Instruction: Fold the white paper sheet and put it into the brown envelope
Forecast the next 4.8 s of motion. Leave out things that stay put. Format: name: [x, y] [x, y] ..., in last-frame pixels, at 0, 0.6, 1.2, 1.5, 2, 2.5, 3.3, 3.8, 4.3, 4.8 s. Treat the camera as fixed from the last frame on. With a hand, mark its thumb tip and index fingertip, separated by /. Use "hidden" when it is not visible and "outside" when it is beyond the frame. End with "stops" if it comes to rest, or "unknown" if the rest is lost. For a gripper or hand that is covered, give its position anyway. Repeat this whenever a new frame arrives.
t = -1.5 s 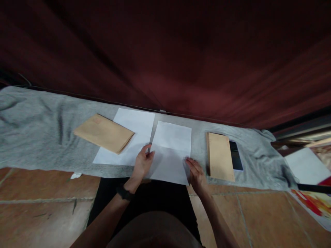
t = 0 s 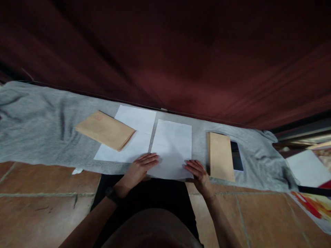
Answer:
white paper sheet: [172, 149] [173, 143] [173, 141] [173, 140] [173, 139] [173, 138] [174, 136] stops
left hand: [147, 167]/[160, 164] [154, 158]/[153, 159] [155, 149]/[153, 153] [155, 149]/[153, 155] [156, 145]/[153, 149] [156, 143]/[154, 147] [157, 140]/[153, 140] [158, 139]/[154, 134] [158, 138]/[156, 142] [158, 138]/[155, 140]
right hand: [194, 173]/[185, 168] [190, 161]/[189, 164] [188, 153]/[189, 157] [189, 150]/[190, 156] [192, 152]/[190, 158] [189, 148]/[190, 152] [189, 142]/[191, 146] [189, 139]/[192, 143] [190, 135]/[192, 138] [191, 133]/[193, 133]

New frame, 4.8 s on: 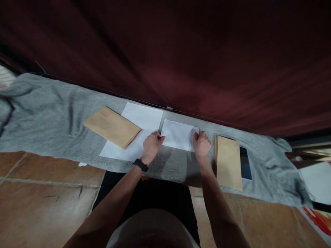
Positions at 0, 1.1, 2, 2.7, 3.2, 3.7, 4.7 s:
white paper sheet: [179, 136] [180, 136] [179, 136] [180, 136] [180, 136] [180, 135] [178, 153]
left hand: [163, 137]/[160, 139] [168, 139]/[169, 131] [176, 145]/[175, 134] [175, 145]/[175, 133] [175, 144]/[174, 133] [174, 145]/[173, 135] [182, 157]/[182, 146]
right hand: [198, 135]/[200, 135] [178, 138]/[181, 129] [184, 130]/[188, 122] [181, 134]/[183, 125] [193, 134]/[198, 128] [194, 140]/[194, 142] [192, 164]/[192, 165]

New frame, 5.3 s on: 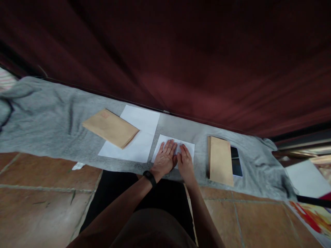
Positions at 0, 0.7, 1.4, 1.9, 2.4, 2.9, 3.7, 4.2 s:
left hand: [176, 156]/[176, 145] [170, 150]/[168, 139] [174, 153]/[177, 143] [171, 150]/[168, 138] [171, 150]/[166, 138] [169, 150]/[166, 138] [168, 153]/[164, 141] [179, 157]/[177, 144]
right hand: [180, 155]/[180, 146] [181, 153]/[186, 144] [177, 152]/[177, 143] [183, 151]/[188, 142] [188, 151]/[195, 144] [171, 158]/[173, 148] [184, 159]/[191, 150] [184, 159]/[191, 150]

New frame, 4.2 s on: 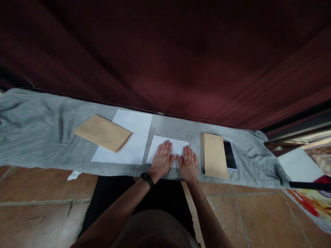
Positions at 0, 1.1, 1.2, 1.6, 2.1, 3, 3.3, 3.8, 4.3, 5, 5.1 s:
white paper sheet: [169, 152] [170, 151] [170, 152] [170, 152] [170, 152] [169, 152] [178, 142] [171, 153] stops
left hand: [174, 156]/[171, 144] [164, 152]/[160, 141] [163, 153]/[159, 141] [160, 157]/[156, 146] [155, 161]/[154, 151] [158, 154]/[156, 145] [159, 153]/[159, 150] [155, 155]/[154, 142] [155, 153]/[154, 143] [174, 155]/[175, 144] [173, 153]/[174, 143]
right hand: [179, 157]/[185, 148] [178, 157]/[183, 147] [179, 158]/[185, 148] [182, 159]/[189, 150] [180, 164]/[184, 152] [168, 165]/[167, 153] [189, 151]/[184, 145] [180, 170]/[173, 171] [171, 163]/[169, 153] [174, 168]/[170, 159] [175, 168]/[170, 158]

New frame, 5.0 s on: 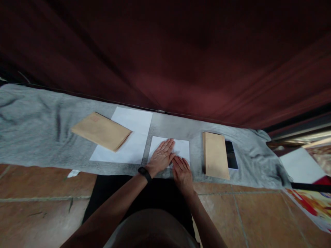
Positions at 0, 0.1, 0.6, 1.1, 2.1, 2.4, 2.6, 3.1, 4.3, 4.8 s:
left hand: [174, 154]/[175, 144] [173, 153]/[175, 142] [170, 155]/[172, 144] [166, 157]/[168, 146] [172, 155]/[171, 142] [172, 152]/[169, 140] [166, 151]/[163, 139] [162, 152]/[162, 141] [175, 177]/[174, 162] [167, 166]/[167, 152]
right hand: [175, 168]/[170, 158] [175, 168]/[170, 158] [174, 158]/[171, 150] [168, 152]/[168, 142] [180, 153]/[186, 143] [181, 153]/[187, 143] [180, 153]/[186, 143] [164, 158]/[167, 147] [181, 162]/[185, 151] [174, 163]/[177, 151]

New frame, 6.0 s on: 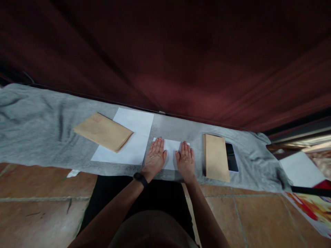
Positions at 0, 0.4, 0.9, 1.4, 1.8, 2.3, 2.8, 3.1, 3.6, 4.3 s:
left hand: [165, 152]/[164, 140] [162, 157]/[159, 145] [159, 166]/[157, 153] [170, 177]/[173, 163] [164, 178]/[162, 162] [167, 175]/[167, 160] [174, 158]/[174, 146] [175, 155]/[176, 144] [171, 173]/[176, 161] [161, 172]/[159, 157]
right hand: [177, 153]/[182, 144] [182, 156]/[188, 147] [186, 160]/[191, 150] [176, 169]/[177, 157] [182, 170]/[188, 159] [176, 177]/[177, 164] [176, 178]/[176, 165] [175, 178]/[176, 165] [176, 177]/[176, 165] [185, 167]/[190, 157]

